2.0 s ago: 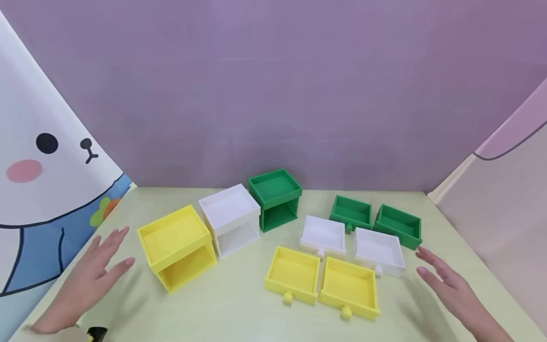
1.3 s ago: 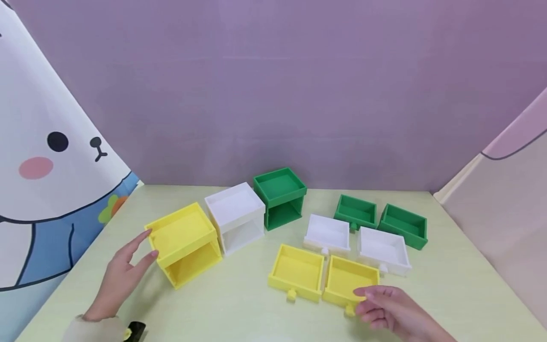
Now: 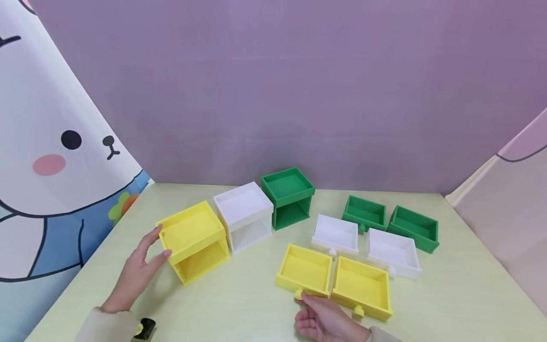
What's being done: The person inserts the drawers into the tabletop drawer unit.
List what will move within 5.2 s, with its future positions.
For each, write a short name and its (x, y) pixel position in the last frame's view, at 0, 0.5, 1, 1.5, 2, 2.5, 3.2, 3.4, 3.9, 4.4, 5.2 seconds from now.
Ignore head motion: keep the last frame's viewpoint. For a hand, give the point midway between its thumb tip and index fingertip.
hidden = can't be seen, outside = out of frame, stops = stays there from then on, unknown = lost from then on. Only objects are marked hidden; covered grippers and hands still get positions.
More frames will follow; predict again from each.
yellow drawer: (305, 271) (306, 267) (277, 272) (248, 277) (228, 284) (220, 281) (214, 279) (212, 278) stops
right hand: (293, 298) (297, 291) (279, 292) (254, 299) (236, 308) (226, 306) (218, 306) stops

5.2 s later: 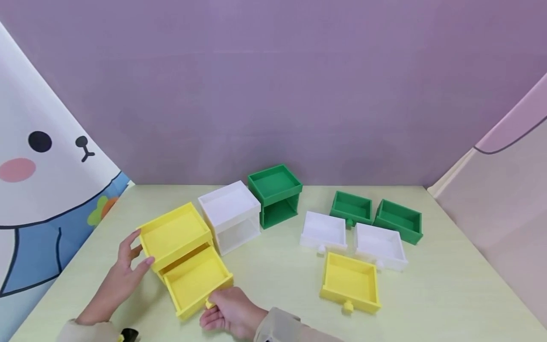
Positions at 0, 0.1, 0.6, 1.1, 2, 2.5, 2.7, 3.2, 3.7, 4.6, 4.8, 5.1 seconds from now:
right hand: (204, 310) (204, 310) (204, 308) (206, 303) (207, 303) (207, 301) (206, 297) (207, 292) (208, 292) (204, 292) (199, 297) (202, 292)

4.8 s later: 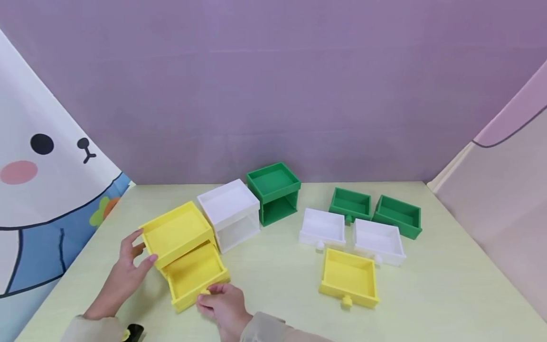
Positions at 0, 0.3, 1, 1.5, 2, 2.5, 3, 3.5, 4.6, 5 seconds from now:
yellow drawer: (197, 274) (196, 271) (194, 266) (194, 265) (192, 263) (191, 262) stops
right hand: (200, 294) (203, 289) (201, 284) (201, 284) (197, 280) (196, 277) (194, 274) (193, 272) (264, 302) (326, 322)

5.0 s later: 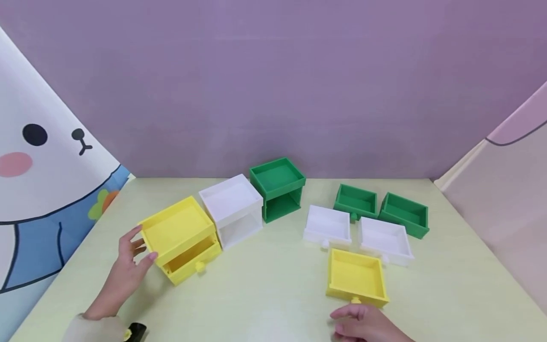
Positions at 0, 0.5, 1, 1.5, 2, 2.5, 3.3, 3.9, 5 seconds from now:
yellow drawer: (356, 276) (356, 276) (356, 277) (355, 272) (353, 274) (346, 277) (316, 268) (288, 258) (212, 275)
right hand: (331, 324) (350, 320) (357, 310) (350, 305) (352, 300) (350, 298) (326, 290) (297, 279) (227, 294)

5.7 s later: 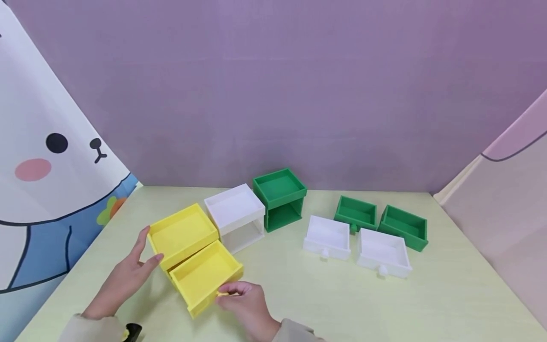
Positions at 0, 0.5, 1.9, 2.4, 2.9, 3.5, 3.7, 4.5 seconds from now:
yellow drawer: (206, 276) (202, 274) (198, 268) (197, 266) (197, 264) (196, 262) (195, 261) (193, 259)
right hand: (215, 298) (208, 296) (201, 290) (199, 285) (204, 281) (200, 280) (200, 279) (196, 274)

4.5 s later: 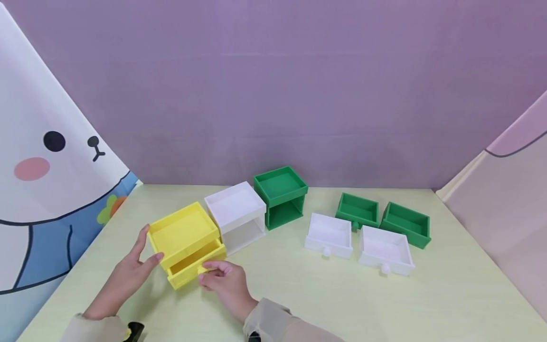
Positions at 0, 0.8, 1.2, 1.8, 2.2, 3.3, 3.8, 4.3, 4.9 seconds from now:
left hand: (152, 237) (152, 236) (153, 237) (152, 237) (151, 237) (198, 205) (206, 211) (209, 213) (211, 212)
right hand: (197, 274) (196, 269) (196, 267) (194, 264) (209, 265) (317, 252) (329, 251) (326, 255) (322, 252)

